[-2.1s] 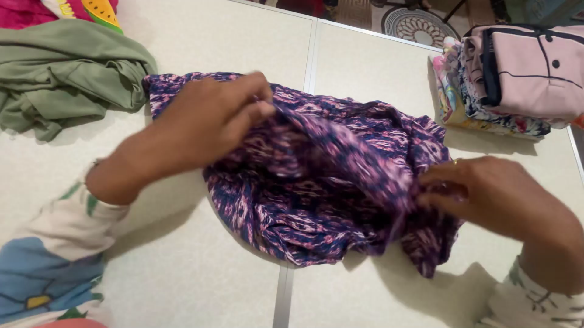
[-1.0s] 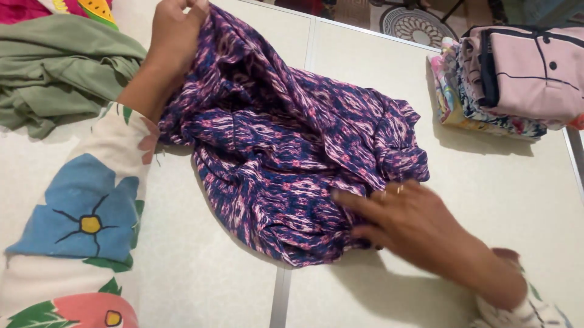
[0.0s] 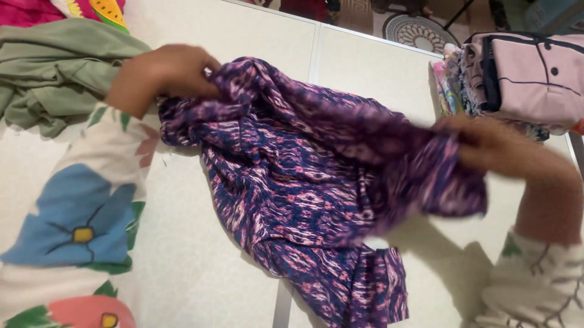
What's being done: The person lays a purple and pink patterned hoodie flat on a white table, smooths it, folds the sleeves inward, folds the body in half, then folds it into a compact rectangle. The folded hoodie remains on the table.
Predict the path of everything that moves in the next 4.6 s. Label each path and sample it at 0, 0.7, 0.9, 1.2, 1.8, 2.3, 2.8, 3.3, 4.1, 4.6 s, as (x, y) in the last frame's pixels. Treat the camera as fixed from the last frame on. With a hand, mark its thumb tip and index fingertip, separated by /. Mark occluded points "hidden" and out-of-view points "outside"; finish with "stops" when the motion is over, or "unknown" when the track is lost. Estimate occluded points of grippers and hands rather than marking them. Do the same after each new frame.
purple and pink patterned hoodie: (297, 169) (275, 113) (280, 118) (275, 130) (281, 202) (298, 202) (312, 185) (303, 180) (310, 179) (303, 147)
left hand: (219, 100)/(224, 86) (308, 182)/(303, 148) (280, 168)/(291, 171) (207, 175)/(220, 173) (244, 89)/(227, 72) (260, 47)/(257, 56) (235, 15)/(230, 16) (202, 129)/(189, 91) (240, 61)/(243, 28) (256, 52)/(252, 9)
right hand: (450, 144)/(429, 141) (384, 87)/(347, 68) (378, 92)/(369, 76) (444, 127)/(446, 134) (381, 251)/(405, 225) (461, 196)/(450, 193) (442, 74)/(475, 28) (425, 173)/(431, 140) (424, 90)/(427, 81) (406, 82)/(418, 46)

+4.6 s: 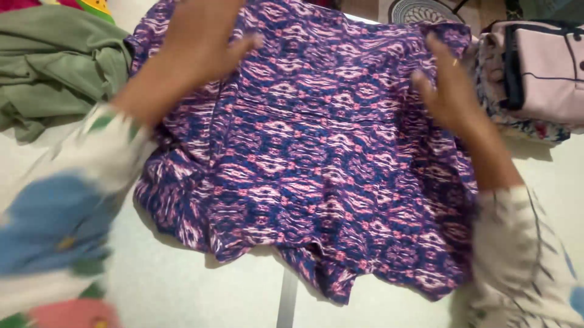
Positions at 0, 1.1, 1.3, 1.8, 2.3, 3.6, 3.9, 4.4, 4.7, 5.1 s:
purple and pink patterned hoodie: (306, 141) (305, 140) (306, 139) (300, 143) (297, 159) (304, 162) (305, 147) (302, 135) stops
stack of folded clothes with pink buttoned top: (534, 80) (534, 80) (534, 80) (534, 80) (534, 80) (559, 86) (565, 94) stops
left hand: (258, 40)/outside (299, 263)/(312, 237) (302, 256)/(310, 250) (174, 283)/(185, 287) (145, 286)/(128, 284) (211, 23)/outside (234, 28)/(231, 3) (265, 42)/(255, 9) (252, 68)/(247, 41) (253, 72)/(249, 42)
right hand: (416, 75)/(431, 36) (435, 189)/(435, 155) (435, 189)/(436, 155) (434, 192)/(435, 157) (440, 216)/(441, 176) (475, 102)/(485, 63) (424, 91)/(429, 65) (393, 97)/(402, 61) (348, 189)/(344, 152) (467, 180)/(474, 153)

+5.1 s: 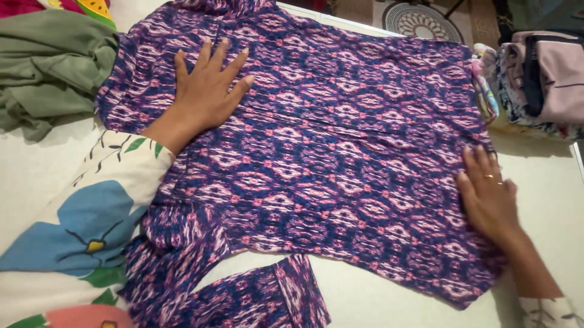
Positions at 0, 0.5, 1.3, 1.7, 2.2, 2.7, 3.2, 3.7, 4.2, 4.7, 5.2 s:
left hand: (248, 80)/(243, 51) (309, 100)/(309, 76) (308, 101)/(309, 73) (313, 111)/(310, 75) (313, 111)/(310, 76) (316, 109)/(311, 76) (314, 109)/(311, 75) (315, 109)/(311, 70) (313, 108)/(310, 74) stops
right hand: (461, 177)/(467, 151) (319, 108)/(320, 74) (417, 88)/(426, 67) (336, 126)/(326, 96) (406, 91)/(407, 70) (327, 132)/(319, 97) (400, 90)/(400, 68) (334, 120)/(325, 87) (335, 125)/(324, 97) stops

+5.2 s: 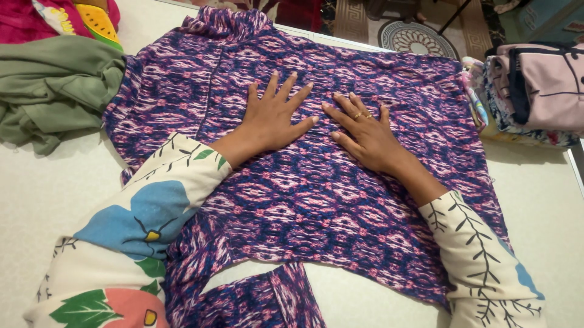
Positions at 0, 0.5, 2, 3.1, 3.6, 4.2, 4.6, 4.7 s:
right hand: (334, 134)/(324, 108) (363, 112)/(358, 88) (324, 143)/(316, 111) (373, 102)/(372, 72) (341, 127)/(335, 99) (377, 107)/(376, 85) (376, 106)/(375, 84) unknown

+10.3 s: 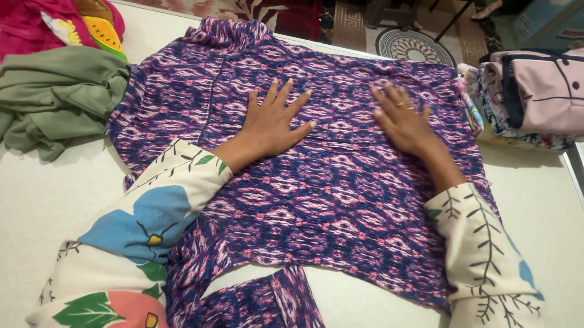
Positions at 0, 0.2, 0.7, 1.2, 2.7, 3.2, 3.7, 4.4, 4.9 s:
left hand: (312, 124)/(307, 94) (313, 119)/(306, 92) (259, 79)/(249, 56) (258, 78)/(249, 55) (306, 125)/(307, 98) stops
right hand: (374, 111)/(370, 87) (403, 106)/(403, 88) (403, 106)/(406, 87) (403, 105)/(406, 86) (338, 135)/(328, 109) (414, 103)/(416, 86) (324, 145)/(314, 114) (390, 107)/(390, 87) (366, 111)/(361, 81)

